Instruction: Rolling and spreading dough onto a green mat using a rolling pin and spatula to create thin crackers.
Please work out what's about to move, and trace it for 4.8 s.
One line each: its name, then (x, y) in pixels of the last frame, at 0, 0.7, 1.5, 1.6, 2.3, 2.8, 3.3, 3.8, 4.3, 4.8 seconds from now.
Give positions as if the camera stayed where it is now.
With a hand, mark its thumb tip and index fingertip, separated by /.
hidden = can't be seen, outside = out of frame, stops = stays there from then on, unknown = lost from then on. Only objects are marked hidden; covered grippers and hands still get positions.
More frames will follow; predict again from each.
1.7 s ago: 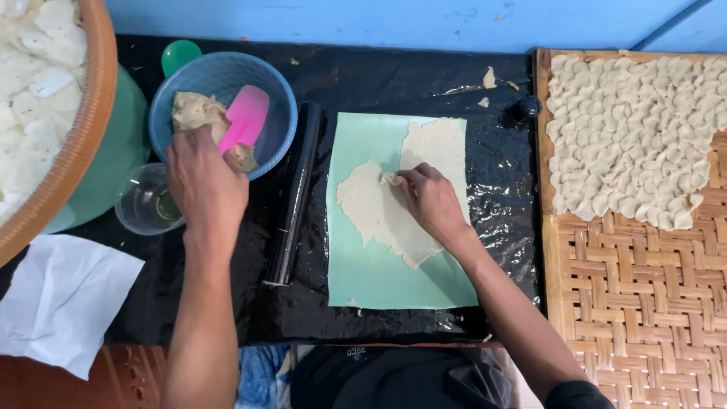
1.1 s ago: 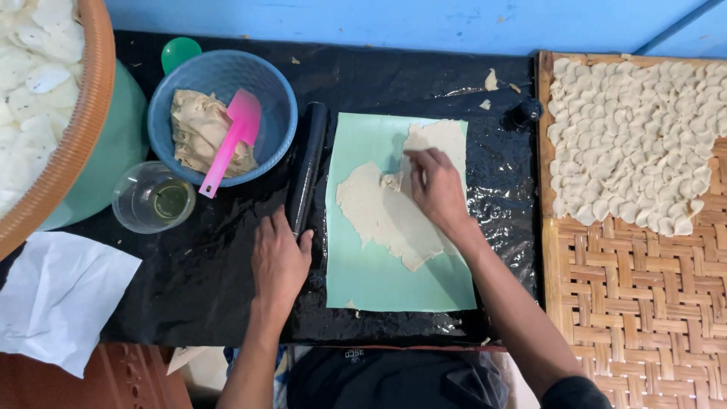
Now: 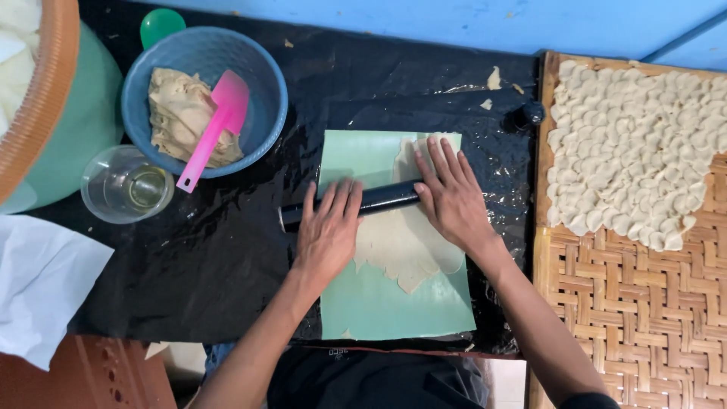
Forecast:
black rolling pin: (375, 200) (377, 205) (380, 205) (379, 220) (377, 188) (381, 211) (377, 179) (379, 161) (392, 181) (395, 226)
left hand: (359, 220)/(356, 184) (366, 225)/(359, 188) (374, 199)/(353, 161) (374, 232)/(360, 192) (373, 172)/(353, 141) (378, 235)/(363, 194) (380, 161)/(356, 124) (377, 153)/(362, 132) (388, 198)/(386, 164) (395, 241)/(385, 199)
right hand: (417, 187)/(418, 154) (421, 206)/(431, 169) (418, 191)/(427, 156) (420, 216)/(434, 178) (407, 158)/(414, 122) (413, 207)/(431, 166) (400, 156)/(412, 117) (380, 133)/(382, 124) (417, 163)/(417, 136) (421, 228)/(428, 188)

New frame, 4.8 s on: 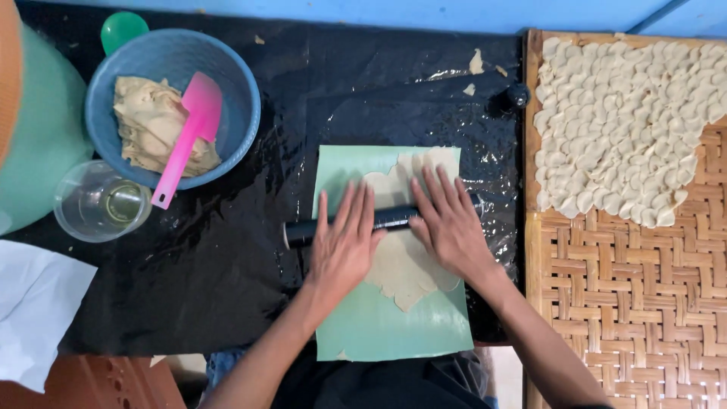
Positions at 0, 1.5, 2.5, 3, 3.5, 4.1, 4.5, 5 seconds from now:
black rolling pin: (383, 219) (364, 171) (375, 170) stops
pink spatula: (191, 134) (191, 134) (155, 154) hidden hidden (160, 141) (173, 145) (185, 130)
small dough lump: hidden hidden hidden hidden hidden hidden (202, 119) (193, 67)
left hand: (383, 235)/(371, 193) (288, 125)/(248, 93) (147, 155)/(98, 120) (140, 96)/(143, 106) (223, 106)/(226, 102) (131, 123)/(104, 118) (145, 155)/(137, 167) (159, 176)/(180, 201)
right hand: (409, 221)/(414, 178) (402, 116)/(414, 89) (401, 117)/(415, 99) stops

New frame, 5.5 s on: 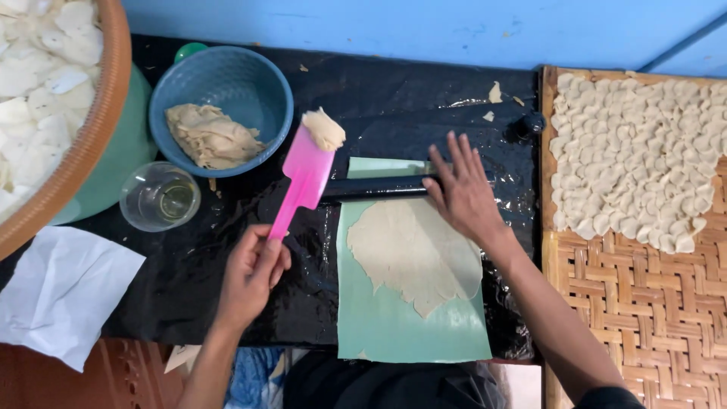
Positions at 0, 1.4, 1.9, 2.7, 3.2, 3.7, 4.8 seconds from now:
black rolling pin: (403, 185) (408, 226) (409, 227) (408, 227) (403, 229) (396, 201) (403, 189)
pink spatula: (300, 184) (330, 214) (333, 214) (236, 160) (230, 125) stops
small dough lump: (324, 130) (373, 189) (381, 193) (376, 198) (376, 198) hidden hidden
left hand: (278, 241)/(287, 238) (293, 245)/(310, 215) (295, 242)/(314, 216) (221, 218)/(217, 204) (319, 215)/(308, 189) (350, 214)/(355, 186) (370, 214)/(367, 180)
right hand: (425, 180)/(435, 146) (435, 237)/(441, 211) (393, 224)/(395, 194) (413, 231)/(424, 200) (448, 241)/(441, 206) (437, 220)/(430, 185) (398, 172)/(399, 155)

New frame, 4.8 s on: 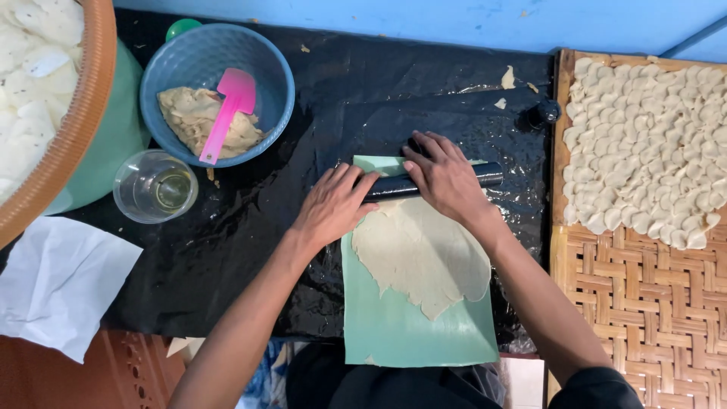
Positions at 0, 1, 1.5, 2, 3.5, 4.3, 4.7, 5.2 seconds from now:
black rolling pin: (411, 184) (413, 192) (413, 207) (411, 200) (414, 200) (410, 179) (419, 207) (417, 197)
left hand: (376, 209)/(374, 174) (389, 177)/(369, 137) (395, 210)/(372, 170) (399, 198)/(369, 150) (375, 214)/(368, 175) (385, 165)/(365, 144) (377, 227)/(371, 198) (387, 202)/(365, 163)
right hand: (407, 165)/(407, 147) (424, 174)/(438, 139) (424, 206)/(440, 168) (420, 196)/(440, 155) (423, 208)/(443, 170) (419, 165)/(417, 151) (422, 206)/(432, 169) (422, 200)/(433, 165)

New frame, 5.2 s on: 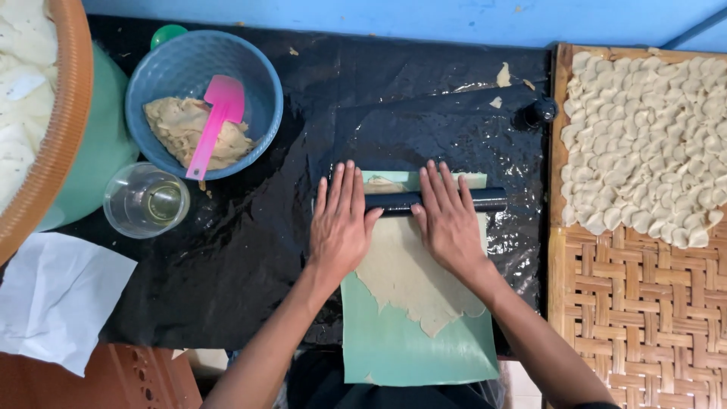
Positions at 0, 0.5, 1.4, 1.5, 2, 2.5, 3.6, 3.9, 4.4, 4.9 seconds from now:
black rolling pin: (410, 203) (413, 173) (403, 152) (406, 145) (400, 130) (401, 126) (403, 127) (412, 133) (413, 133) (416, 194)
small dough scrap: hidden hidden hidden hidden (383, 145) (380, 148) (415, 192) (422, 194) (420, 196) hidden
left hand: (380, 210)/(356, 170) (377, 135)/(351, 97) (369, 161)/(350, 137) (367, 150)/(341, 142) (352, 117)/(337, 154) (350, 113)/(335, 149) (355, 117)/(338, 150) (380, 148)/(361, 133) (381, 156)/(380, 118) (369, 204)/(397, 179)
right hand: (415, 207)/(426, 170) (410, 134)/(417, 105) (470, 118)/(458, 111) (480, 131)/(466, 126) (413, 154)/(410, 129) (396, 158)/(395, 148) (418, 202)/(420, 190) (414, 215)/(416, 197) (433, 218)/(428, 201) (481, 185)/(492, 162)

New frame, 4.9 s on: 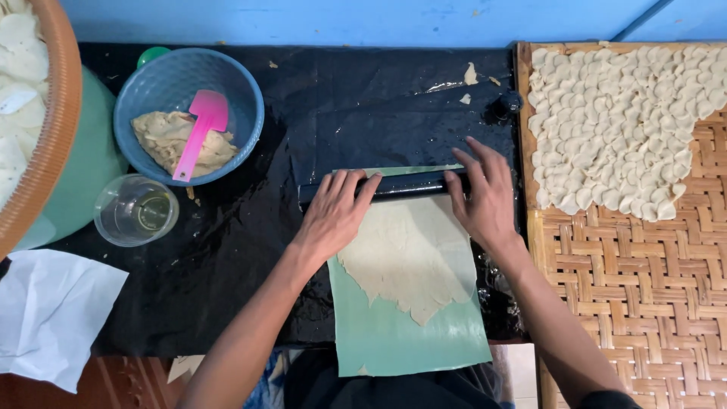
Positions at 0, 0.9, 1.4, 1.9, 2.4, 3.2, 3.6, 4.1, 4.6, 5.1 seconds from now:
black rolling pin: (392, 186) (394, 191) (395, 197) (392, 173) (394, 194) (391, 154) (390, 146) (387, 128) (381, 127) (388, 136)
thin dough strip: hidden hidden hidden hidden hidden hidden (386, 154) (392, 124) (384, 124) (376, 125)
left hand: (349, 199)/(373, 174) (385, 209)/(366, 168) (388, 213)/(363, 172) (389, 152)/(364, 121) (377, 210)/(370, 174) (390, 138)/(376, 110) (364, 137)/(361, 126) (359, 155)/(337, 127) (347, 157)/(331, 131) (347, 163)/(337, 132)
right hand: (452, 173)/(459, 150) (435, 194)/(445, 160) (432, 200)/(444, 164) (428, 144)/(434, 119) (433, 194)/(446, 159) (432, 106)/(442, 90) (438, 90)/(440, 91) (425, 137)/(420, 101) (401, 142)/(399, 119) (391, 121)/(393, 113)

